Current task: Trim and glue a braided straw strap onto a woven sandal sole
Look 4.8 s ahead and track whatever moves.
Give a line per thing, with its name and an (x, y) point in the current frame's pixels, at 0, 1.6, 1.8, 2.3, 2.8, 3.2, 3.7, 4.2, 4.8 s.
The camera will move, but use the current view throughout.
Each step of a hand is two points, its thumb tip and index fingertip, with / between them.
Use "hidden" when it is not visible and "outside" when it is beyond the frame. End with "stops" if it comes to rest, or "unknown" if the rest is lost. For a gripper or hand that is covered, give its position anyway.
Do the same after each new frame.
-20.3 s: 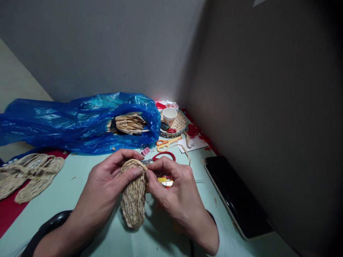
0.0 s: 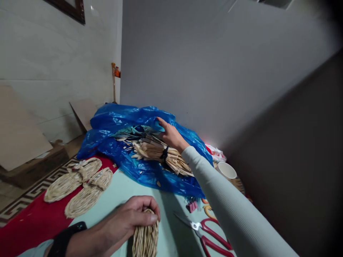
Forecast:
woven straw sandal sole: (146, 237) (147, 219) (146, 219) (142, 219) (145, 214) (142, 205) stops
blue plastic bag: (145, 146) (146, 146) (143, 145) (138, 146) (145, 144) (145, 142) (151, 147) (151, 148) (152, 150)
left hand: (158, 221)/(157, 215) (152, 211)/(160, 201) (152, 212)/(155, 205) (149, 201)/(150, 195) (153, 210)/(159, 209) (135, 135)/(138, 130) (127, 129)/(130, 122) unknown
right hand: (152, 131)/(152, 122) (113, 150)/(114, 144) (118, 153)/(118, 148) (145, 146)/(131, 134) (141, 121)/(142, 117) unknown

